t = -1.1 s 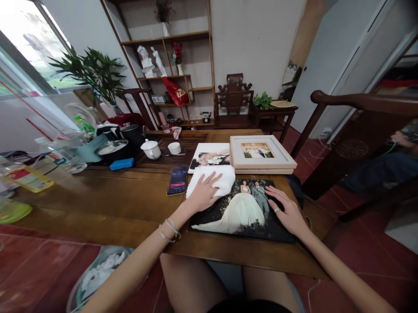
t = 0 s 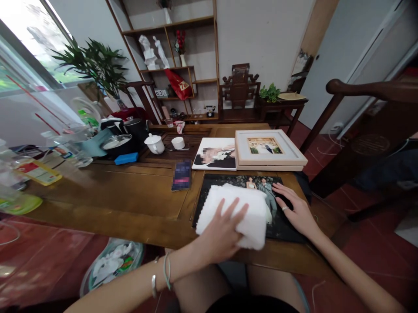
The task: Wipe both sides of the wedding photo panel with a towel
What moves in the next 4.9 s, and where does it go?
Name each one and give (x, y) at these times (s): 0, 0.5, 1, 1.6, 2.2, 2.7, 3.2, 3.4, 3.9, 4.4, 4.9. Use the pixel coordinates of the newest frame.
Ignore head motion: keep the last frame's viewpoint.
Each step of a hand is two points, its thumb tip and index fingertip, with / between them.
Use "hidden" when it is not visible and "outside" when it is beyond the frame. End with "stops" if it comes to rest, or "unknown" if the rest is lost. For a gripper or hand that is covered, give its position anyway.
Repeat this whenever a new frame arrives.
white towel: (233, 214) (232, 188) (245, 185) (268, 236) (240, 214) (201, 190) (234, 208) (213, 193) (233, 202) (214, 218) (214, 186)
left hand: (239, 244)/(240, 234) (247, 208)/(245, 201) (261, 201)/(260, 193) (294, 267)/(288, 247) (259, 235)/(256, 227) (222, 199)/(219, 196) (247, 228)/(248, 223) (230, 209)/(231, 205) (245, 223)/(246, 220) (222, 242)/(220, 247) (223, 201)/(222, 200)

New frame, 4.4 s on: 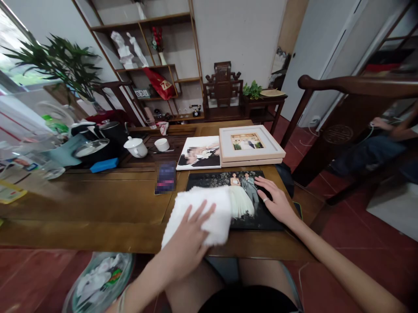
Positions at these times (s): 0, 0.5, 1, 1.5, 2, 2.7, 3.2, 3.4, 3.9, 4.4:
white towel: (199, 217) (199, 186) (201, 202) (197, 199) (202, 187) (206, 207) (202, 197) (206, 230) (206, 185) (217, 189)
left hand: (208, 240)/(207, 245) (208, 200)/(208, 199) (210, 230)/(207, 231) (206, 218)/(207, 217) (212, 203)/(209, 200) (212, 233)/(215, 227) (207, 219)/(211, 216) (207, 259)/(219, 245) (215, 204)/(217, 199) (227, 209)/(228, 201)

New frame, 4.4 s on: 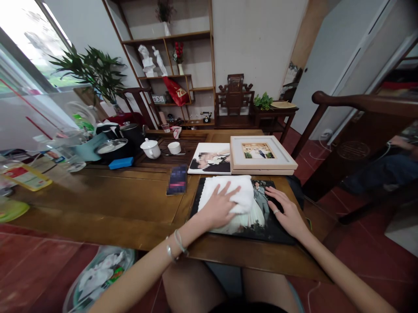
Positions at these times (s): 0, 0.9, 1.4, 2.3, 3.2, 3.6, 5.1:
white towel: (227, 195) (233, 191) (238, 203) (257, 237) (239, 214) (236, 206) (244, 222)
left hand: (236, 215)/(237, 208) (245, 210)/(244, 202) (254, 228)/(250, 220) (276, 264)/(267, 254) (254, 239)/(251, 230) (245, 230)/(246, 221) (250, 248)/(250, 238)

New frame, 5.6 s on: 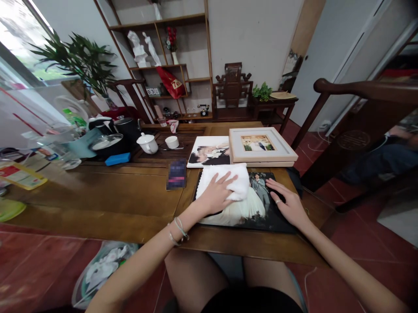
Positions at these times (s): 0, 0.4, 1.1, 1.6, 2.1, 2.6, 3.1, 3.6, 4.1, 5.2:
white towel: (223, 183) (228, 213) (215, 230) (205, 187) (211, 199) (219, 216) (215, 183) (233, 195) (249, 214) (250, 201)
left hand: (234, 201)/(236, 194) (232, 240)/(238, 229) (218, 257)/(219, 251) (212, 204)/(212, 203) (218, 221)/(217, 217) (226, 244)/(227, 235) (226, 199)/(227, 193) (244, 215)/(244, 207) (263, 239)/(263, 225) (265, 223)/(261, 215)

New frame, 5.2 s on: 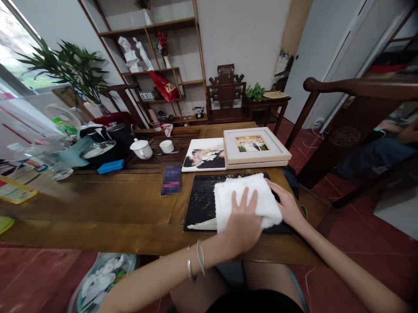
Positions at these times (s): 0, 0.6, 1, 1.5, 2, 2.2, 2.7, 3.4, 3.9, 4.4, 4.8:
white towel: (246, 203) (225, 192) (249, 236) (208, 186) (215, 198) (207, 185) (215, 206) (208, 224) (204, 181) (218, 212) (215, 189)
left hand: (261, 224)/(258, 216) (244, 210)/(242, 202) (266, 268)/(262, 254) (223, 203)/(222, 198) (227, 219)/(228, 213) (219, 202)/(220, 198) (224, 228)/(225, 222) (213, 253)/(214, 243) (215, 198)/(213, 194) (225, 240)/(229, 226) (231, 210)/(229, 201)

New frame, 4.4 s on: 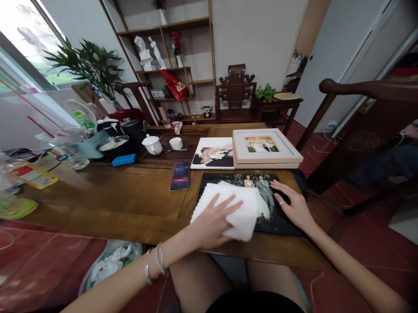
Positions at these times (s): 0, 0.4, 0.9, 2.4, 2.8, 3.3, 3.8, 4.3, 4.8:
white towel: (226, 210) (224, 188) (233, 197) (244, 204) (259, 180) (251, 194) (258, 198) (257, 226) (240, 198)
left hand: (232, 238)/(236, 224) (238, 209)/(237, 200) (246, 221)/(246, 210) (258, 230)/(253, 220) (280, 180)/(275, 176) (266, 212)/(263, 204) (273, 219)/(269, 210) (272, 253)/(267, 241) (251, 223)/(248, 215)
right hand: (276, 194)/(269, 186) (275, 194)/(268, 186) (276, 194)/(269, 186) (275, 194)/(268, 187) (275, 194)/(270, 190) (276, 197)/(270, 186) (286, 190)/(278, 181) (277, 194)/(269, 187) (276, 194)/(269, 187)

